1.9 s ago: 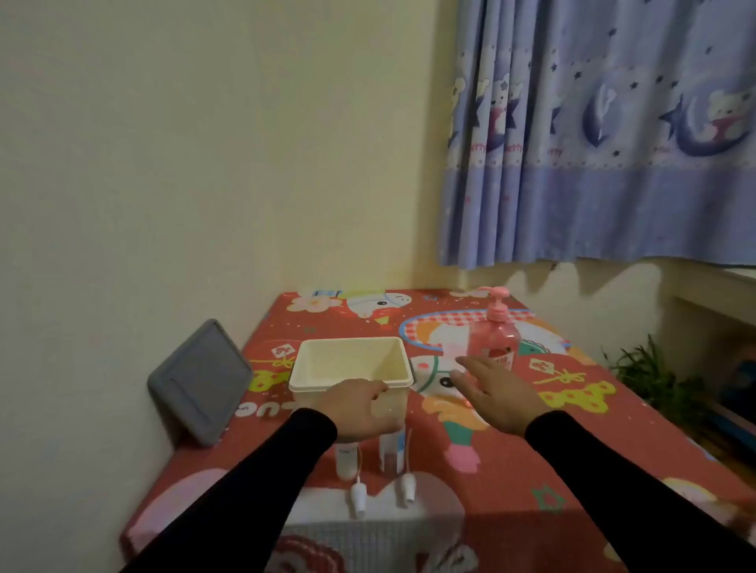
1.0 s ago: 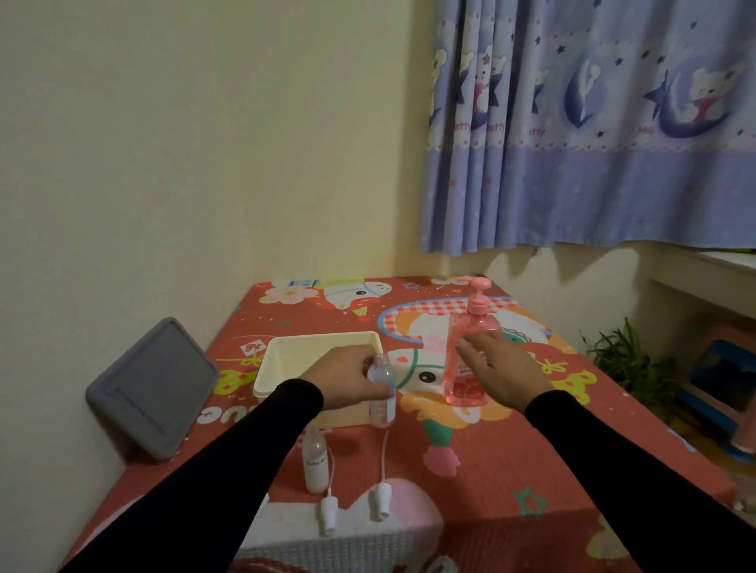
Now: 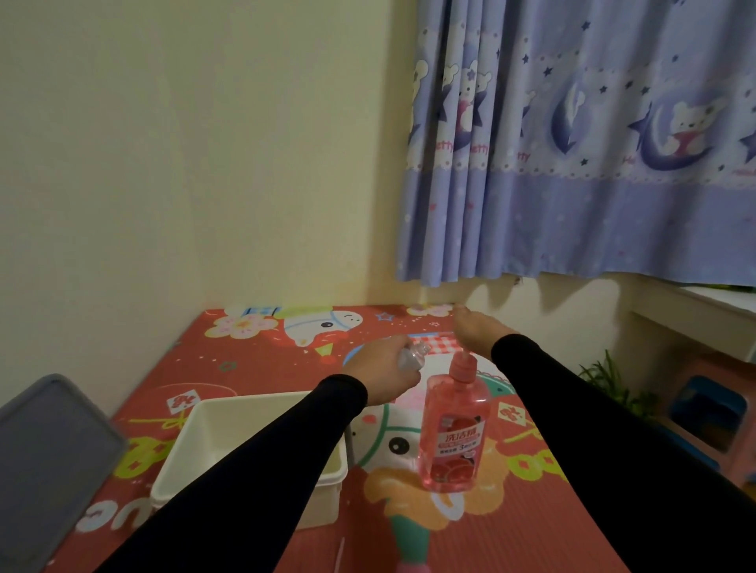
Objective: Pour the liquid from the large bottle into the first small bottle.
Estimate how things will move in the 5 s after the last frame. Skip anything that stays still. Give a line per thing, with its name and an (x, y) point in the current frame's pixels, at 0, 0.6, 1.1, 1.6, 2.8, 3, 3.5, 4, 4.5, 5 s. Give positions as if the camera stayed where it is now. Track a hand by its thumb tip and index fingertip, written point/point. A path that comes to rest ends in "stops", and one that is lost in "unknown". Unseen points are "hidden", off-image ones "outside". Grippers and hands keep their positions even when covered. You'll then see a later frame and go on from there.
small clear bottle with blue and white label: (408, 360) (416, 357) (422, 356) (428, 365) stops
left hand: (418, 367)/(415, 346) (435, 364)/(429, 337) (441, 360)/(435, 337) (446, 371)/(440, 342) (443, 360)/(438, 326) (445, 369)/(438, 337) (443, 368)/(437, 346) (443, 368)/(437, 349) (441, 367)/(435, 345) (442, 368)/(436, 342)
right hand: (465, 318)/(460, 337) (444, 303)/(443, 306) (442, 288)/(446, 307) (442, 312)/(446, 328) (448, 317)/(448, 315) (441, 317)/(441, 325) (445, 312)/(442, 324) (442, 306)/(439, 323) (444, 317)/(438, 321) (444, 318)/(440, 326)

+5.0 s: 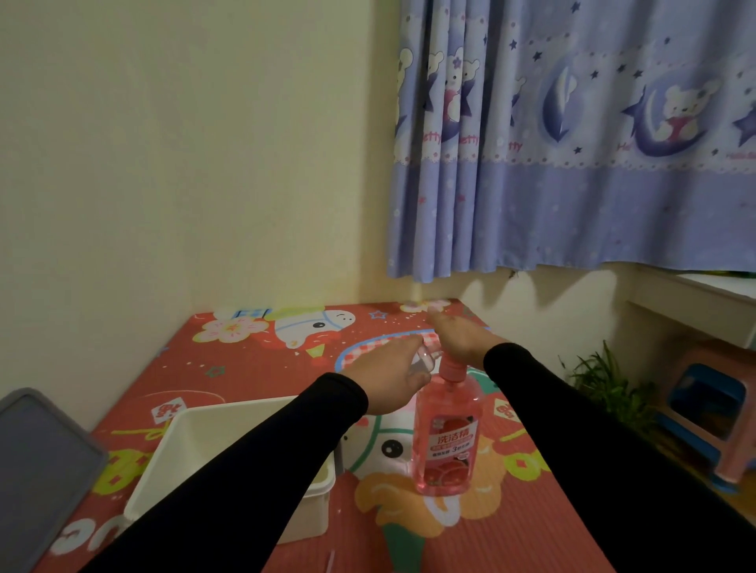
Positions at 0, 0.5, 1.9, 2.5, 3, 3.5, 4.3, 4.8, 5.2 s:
right hand: (433, 315)/(430, 324) (433, 313)/(432, 320) (429, 303)/(425, 320) (427, 309)/(425, 323) (430, 311)/(426, 327) (432, 319)/(428, 324) (428, 298)/(424, 318) (431, 299)/(426, 317) (434, 320)/(430, 321)

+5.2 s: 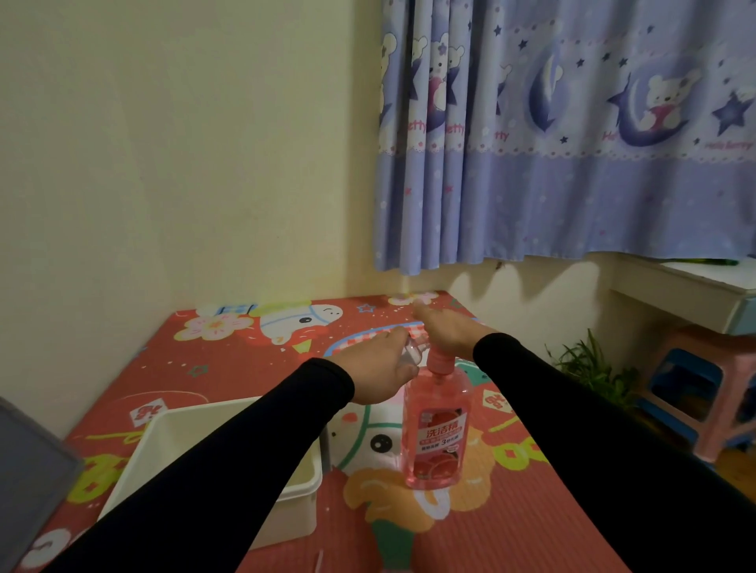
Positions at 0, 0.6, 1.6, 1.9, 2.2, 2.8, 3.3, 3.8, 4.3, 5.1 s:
right hand: (422, 313)/(418, 314) (415, 296)/(412, 313) (413, 293)/(411, 311) (419, 307)/(416, 322) stops

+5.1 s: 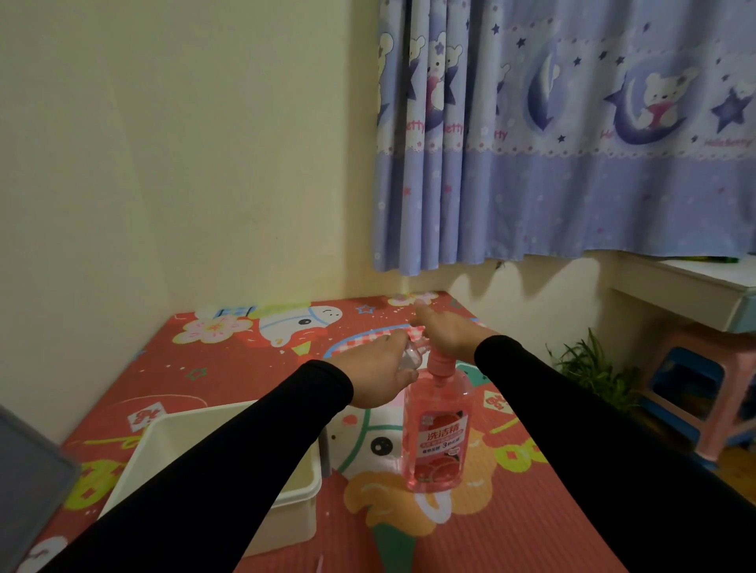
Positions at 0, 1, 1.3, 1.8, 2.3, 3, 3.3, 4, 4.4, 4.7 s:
right hand: (416, 303)/(414, 323) (415, 300)/(414, 324) (416, 299)/(416, 317) (409, 286)/(409, 309) (412, 290)/(407, 312) (414, 301)/(412, 319) (413, 292)/(410, 311) (415, 301)/(413, 318) (410, 286)/(408, 309) (415, 297)/(412, 315)

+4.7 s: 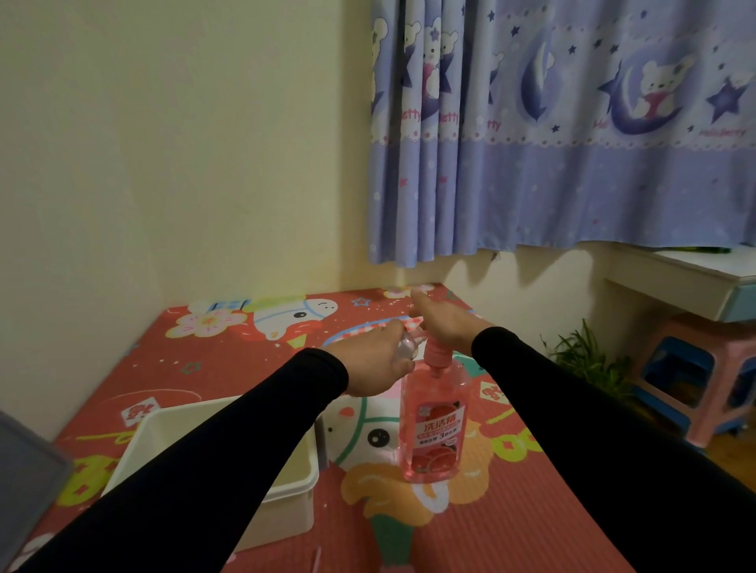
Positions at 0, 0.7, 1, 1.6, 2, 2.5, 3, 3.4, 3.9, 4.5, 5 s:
small clear bottle with blue and white label: (404, 347) (404, 342) (404, 348) (404, 342) (404, 347) (405, 349) (404, 347) (401, 343) (387, 356) (341, 382) (278, 456)
left hand: (414, 358)/(403, 335) (414, 352)/(405, 328) (416, 359)/(406, 336) (414, 354)/(404, 330) (416, 360)/(405, 337) (416, 360)/(406, 338) (414, 359)/(403, 336) (416, 353)/(404, 332) (406, 365)/(392, 340) (369, 370)/(351, 343) (308, 443)/(290, 394)
right hand: (412, 288)/(408, 306) (408, 277)/(405, 299) (412, 289)/(409, 309) (409, 277)/(403, 300) (411, 286)/(409, 305) (412, 288)/(410, 311) (415, 285)/(411, 307) (417, 271)/(410, 297) (431, 261)/(417, 281) (441, 299)/(438, 335) (342, 527)/(333, 483)

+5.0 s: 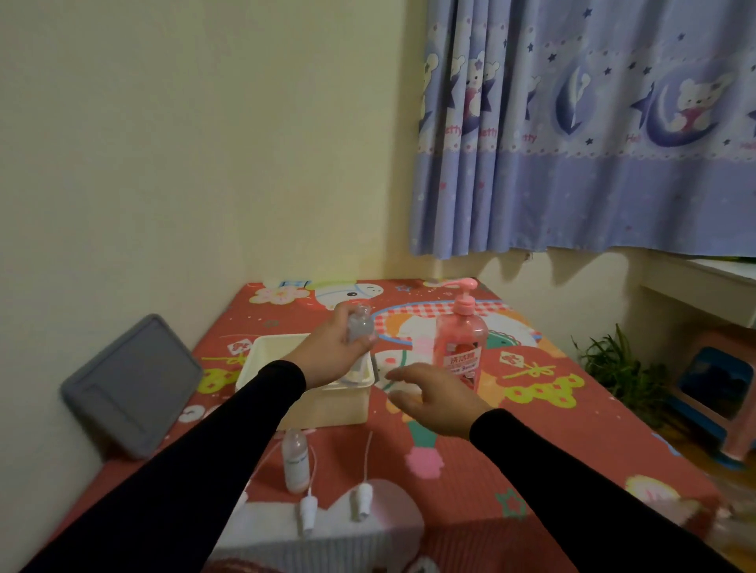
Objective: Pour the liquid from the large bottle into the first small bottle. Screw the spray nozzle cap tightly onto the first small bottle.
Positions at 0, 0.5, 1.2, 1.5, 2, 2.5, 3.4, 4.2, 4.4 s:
small clear bottle with blue and white label: (358, 340) (335, 371) (338, 378) (342, 381) (350, 378) (355, 378) (363, 386) (362, 379) (360, 375)
white spray nozzle cap with tube: (364, 497) (382, 429) (409, 330) (446, 284) (428, 284) (403, 306) (385, 329) (386, 312) (387, 315)
left hand: (377, 331)/(365, 309) (353, 360)/(341, 338) (356, 369)/(345, 346) (361, 372)/(353, 350) (371, 374)/(362, 351) (377, 373)/(369, 348) (385, 366)/(386, 356) (378, 343)/(393, 347) (385, 351)/(388, 343)
right hand: (392, 391)/(386, 372) (382, 496)/(352, 494) (404, 337)/(398, 330) (446, 287)/(438, 278) (427, 288)/(420, 274) (401, 312)/(392, 303) (385, 330)/(368, 330) (388, 316)/(368, 306) (386, 317)/(369, 313)

